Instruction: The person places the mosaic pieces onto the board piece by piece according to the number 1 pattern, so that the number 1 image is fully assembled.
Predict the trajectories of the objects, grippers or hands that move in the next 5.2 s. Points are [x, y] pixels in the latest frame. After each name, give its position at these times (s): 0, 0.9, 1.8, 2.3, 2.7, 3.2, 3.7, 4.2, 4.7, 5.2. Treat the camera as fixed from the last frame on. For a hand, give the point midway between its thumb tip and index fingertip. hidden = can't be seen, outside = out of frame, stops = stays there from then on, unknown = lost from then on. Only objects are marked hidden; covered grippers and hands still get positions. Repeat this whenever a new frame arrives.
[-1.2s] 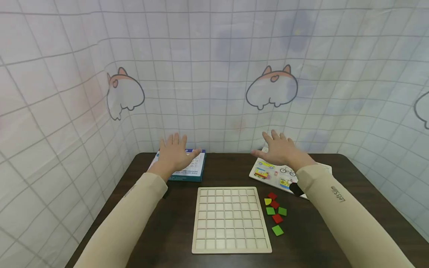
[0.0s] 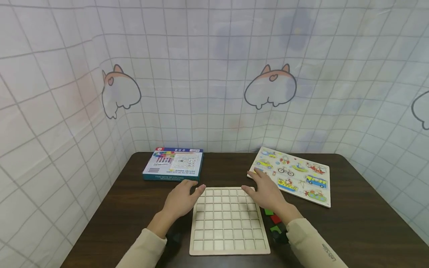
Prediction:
yellow mosaic tile: [266, 201] [266, 201] [266, 201] [263, 202] [265, 202] [264, 201] [264, 202] [266, 200] [263, 198] [255, 200]
left hand: [201, 182] [195, 192] [196, 198] stops
right hand: [243, 178] [267, 190] [262, 199] [262, 200] [260, 200] [261, 199] [259, 200] [260, 197] [258, 195] [251, 197]

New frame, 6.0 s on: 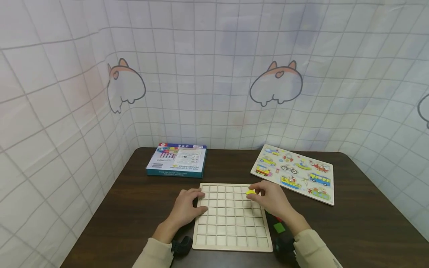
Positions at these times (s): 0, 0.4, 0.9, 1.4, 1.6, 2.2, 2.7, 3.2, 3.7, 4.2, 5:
yellow mosaic tile: [251, 192] [243, 193] [231, 197] [230, 194] [232, 193] [231, 195] [228, 193] [226, 193] [224, 194] stops
right hand: [246, 191] [238, 192] [228, 196] [225, 194] [227, 193] [228, 190] [224, 190] [225, 191] [221, 193] stops

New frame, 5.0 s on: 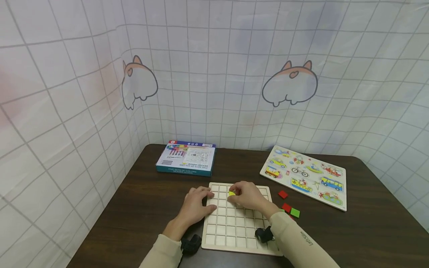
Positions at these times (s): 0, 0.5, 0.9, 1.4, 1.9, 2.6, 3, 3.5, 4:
right hand: [228, 193] [228, 193] [227, 193] [229, 192] [232, 192] [231, 192] [231, 193] [231, 191] [239, 188]

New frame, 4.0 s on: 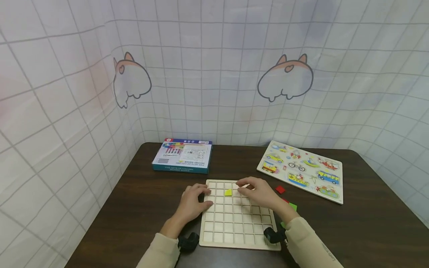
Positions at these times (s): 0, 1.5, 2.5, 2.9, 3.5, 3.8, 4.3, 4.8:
red square mosaic tile: [284, 203] [284, 203] [284, 203] [283, 201] [284, 200] [285, 198] [281, 194] [265, 194]
right hand: [236, 185] [287, 187] [282, 199] [281, 201] [284, 201] [284, 199] [279, 193] [264, 194]

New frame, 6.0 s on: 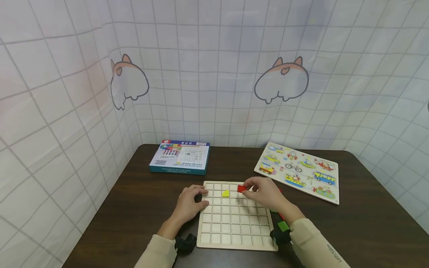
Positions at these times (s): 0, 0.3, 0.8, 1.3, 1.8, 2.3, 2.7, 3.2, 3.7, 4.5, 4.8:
red square mosaic tile: [241, 189] [238, 191] [237, 193] stops
right hand: [241, 189] [238, 190] [237, 192] [236, 193] [235, 193] [234, 192] [234, 192] [235, 193] [238, 189] [264, 183] [274, 183]

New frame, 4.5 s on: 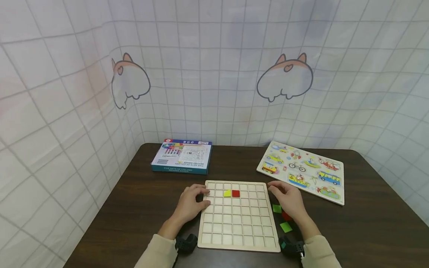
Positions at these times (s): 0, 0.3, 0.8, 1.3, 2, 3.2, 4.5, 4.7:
red square mosaic tile: [280, 190] [280, 190] [280, 190] [280, 190] [279, 191] [276, 189] [255, 189] [249, 188]
right hand: [267, 183] [277, 183] [282, 186] [278, 188] [277, 189] [275, 187] [253, 188] [247, 188]

